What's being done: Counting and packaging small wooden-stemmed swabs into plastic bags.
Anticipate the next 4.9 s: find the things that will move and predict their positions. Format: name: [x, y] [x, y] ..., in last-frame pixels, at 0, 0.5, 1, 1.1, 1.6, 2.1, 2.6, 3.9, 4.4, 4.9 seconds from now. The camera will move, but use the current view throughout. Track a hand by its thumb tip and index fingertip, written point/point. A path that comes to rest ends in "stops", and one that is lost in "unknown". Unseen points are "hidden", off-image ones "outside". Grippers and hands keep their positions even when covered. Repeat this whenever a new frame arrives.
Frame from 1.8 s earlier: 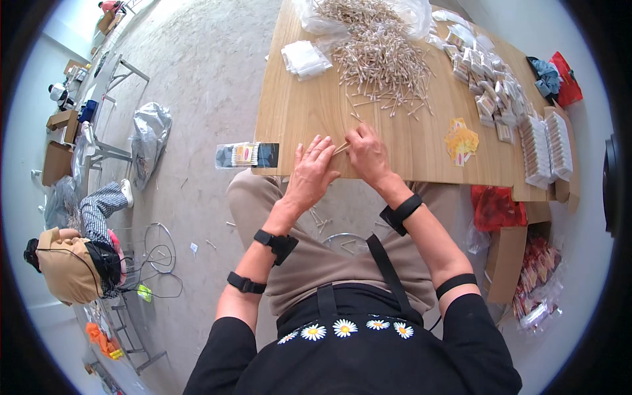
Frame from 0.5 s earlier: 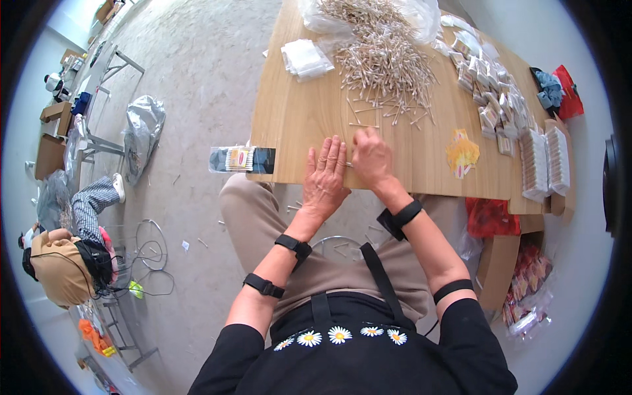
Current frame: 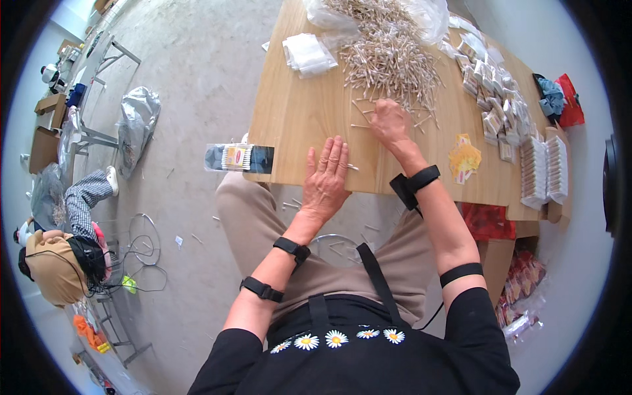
small bunch of wooden cotton swabs: [346, 165] [346, 165] [346, 165] [346, 164] [348, 162] [348, 161] [349, 162] [349, 157] [352, 156] [354, 155]
left hand: [349, 185]/[345, 145] [348, 185]/[344, 144] [348, 187]/[346, 144] [347, 187]/[347, 144] [346, 184]/[349, 147] [343, 180]/[350, 148] [344, 183]/[351, 147] [349, 197]/[348, 145] [352, 195]/[357, 142] [355, 193]/[360, 143]
right hand: [373, 114]/[376, 113] [378, 118]/[378, 116] [361, 143]/[361, 144] [358, 145]/[359, 144] [364, 130]/[365, 128] [382, 108]/[385, 108] [355, 132]/[357, 130] [391, 127]/[391, 126] [381, 123]/[383, 122] [395, 103]/[400, 104]

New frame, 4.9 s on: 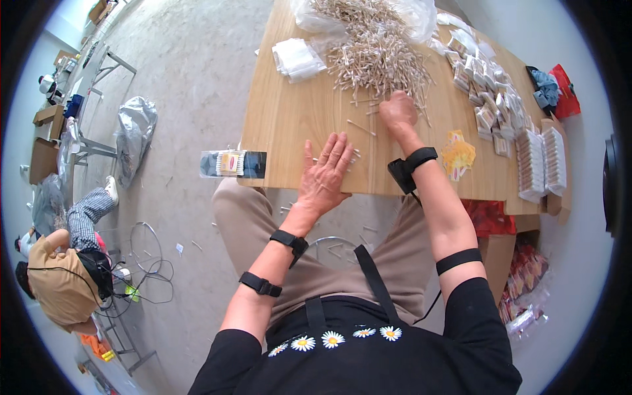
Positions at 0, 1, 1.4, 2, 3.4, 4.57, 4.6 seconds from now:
right hand: [386, 103]/[391, 104] [364, 141]/[363, 141] [368, 141]/[366, 141] [353, 139]/[353, 138] [357, 140]/[359, 138] [395, 123]/[396, 123] [398, 123]/[398, 123]

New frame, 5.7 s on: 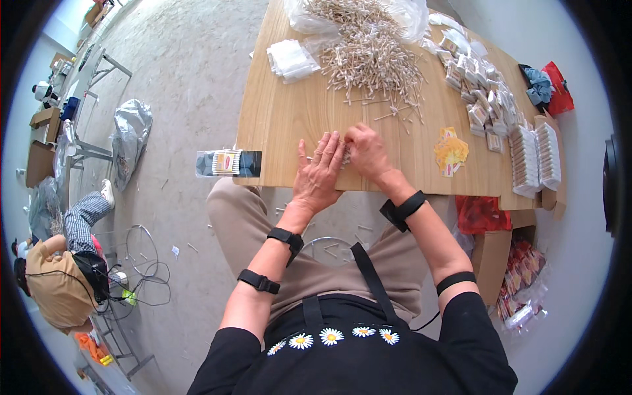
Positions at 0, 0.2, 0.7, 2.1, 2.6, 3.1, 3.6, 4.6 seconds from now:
small bunch of wooden cotton swabs: [340, 154] [341, 153] [341, 153] [320, 156] [307, 156] hidden hidden hidden
left hand: [343, 186]/[343, 143] [342, 185]/[342, 143] [342, 185]/[342, 142] [315, 182]/[315, 144] [301, 185]/[294, 143] [299, 181]/[298, 145] [298, 180]/[295, 145] [294, 183]/[296, 146]
right hand: [352, 139]/[351, 138] [375, 117]/[380, 115] [361, 137]/[358, 135] [324, 178]/[325, 142] [319, 182]/[321, 142] [306, 174]/[306, 142] [308, 176]/[307, 145] [309, 178]/[306, 145]

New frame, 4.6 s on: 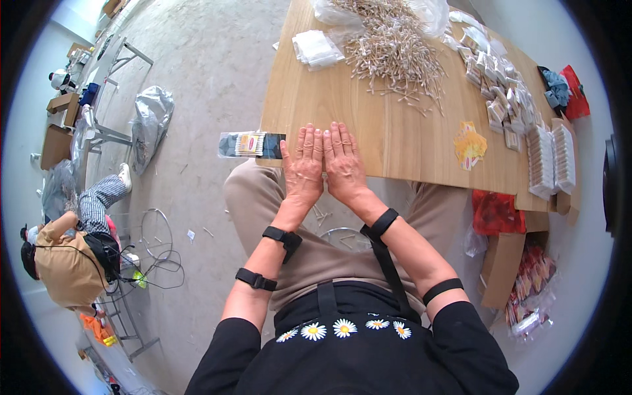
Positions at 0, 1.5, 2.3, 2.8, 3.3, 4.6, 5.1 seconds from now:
plastic swab bag on a black scoop: [251, 145] [251, 145] [251, 145] [253, 145] [268, 150] [259, 146] [257, 143]
small bunch of wooden cotton swabs: hidden [318, 146] [322, 148] [332, 149] [306, 151] [279, 144] [274, 143]
left hand: [315, 169]/[319, 132] [317, 176]/[309, 132] [319, 177]/[309, 136] [245, 151]/[251, 157] [251, 139]/[254, 139] [246, 138]/[245, 137] [246, 136]/[248, 136]
right hand: [330, 165]/[329, 132] [327, 168]/[328, 133] [330, 175]/[332, 135] [333, 182]/[337, 136] [310, 186]/[311, 137] [283, 178]/[296, 129] [269, 172]/[284, 128]

